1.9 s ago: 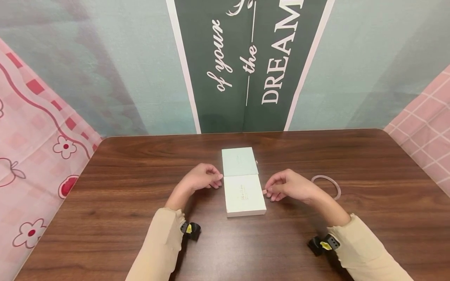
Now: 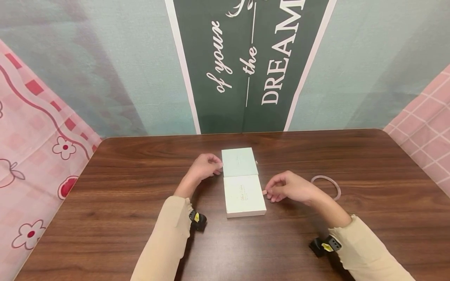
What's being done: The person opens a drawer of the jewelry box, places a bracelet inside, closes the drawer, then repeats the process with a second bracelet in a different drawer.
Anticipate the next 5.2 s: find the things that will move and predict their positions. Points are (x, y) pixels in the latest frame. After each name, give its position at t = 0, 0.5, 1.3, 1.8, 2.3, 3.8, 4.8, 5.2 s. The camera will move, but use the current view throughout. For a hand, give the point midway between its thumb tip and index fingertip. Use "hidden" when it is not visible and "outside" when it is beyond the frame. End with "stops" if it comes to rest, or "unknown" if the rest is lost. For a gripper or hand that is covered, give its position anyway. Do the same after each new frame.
right hand: (273, 195) (273, 196) (272, 185) (269, 175) (271, 168) (263, 165) stops

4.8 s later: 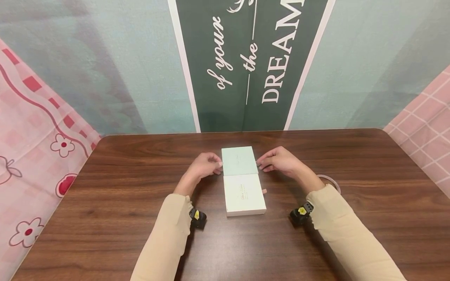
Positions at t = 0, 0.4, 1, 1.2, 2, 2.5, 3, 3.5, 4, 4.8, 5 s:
tan jewelry box drawer with black lining: hidden (256, 161) (258, 161) (260, 161) (263, 161) (266, 161) stops
right hand: (263, 164) (267, 163) (271, 163) (272, 162) (282, 160) (287, 160) (289, 160) (291, 160) (292, 161) (295, 158) (298, 157)

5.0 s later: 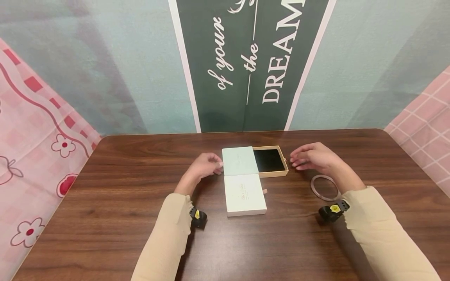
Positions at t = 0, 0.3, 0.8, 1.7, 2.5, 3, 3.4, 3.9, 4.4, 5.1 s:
pale pink bangle bracelet: (326, 187) (326, 187) (326, 187) (326, 187) (326, 188) (326, 188) (324, 187) (320, 186) (317, 185) (314, 175)
right hand: (299, 158) (309, 158) (325, 160) (333, 174) (334, 177) (335, 178) (335, 178) (334, 179) (334, 178) (331, 169)

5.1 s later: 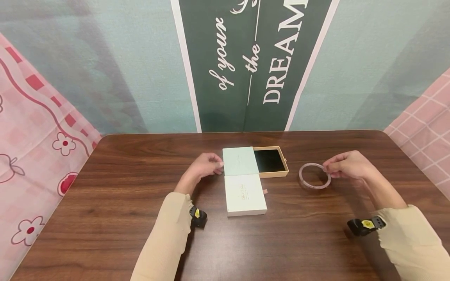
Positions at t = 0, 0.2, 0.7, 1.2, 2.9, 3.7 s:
pale pink bangle bracelet: (315, 176) (313, 172) (303, 164) (294, 161) (273, 159) (269, 160)
right hand: (331, 170) (328, 166) (319, 158) (311, 154) (289, 150) (285, 152)

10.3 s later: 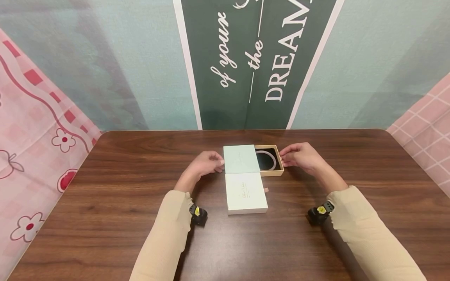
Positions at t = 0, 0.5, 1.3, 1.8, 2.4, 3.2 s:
tan jewelry box drawer with black lining: (269, 160) (266, 160) (262, 160) (260, 160) (258, 159) hidden
right hand: (288, 156) (282, 156) (275, 158) (273, 159) (268, 160) (265, 162)

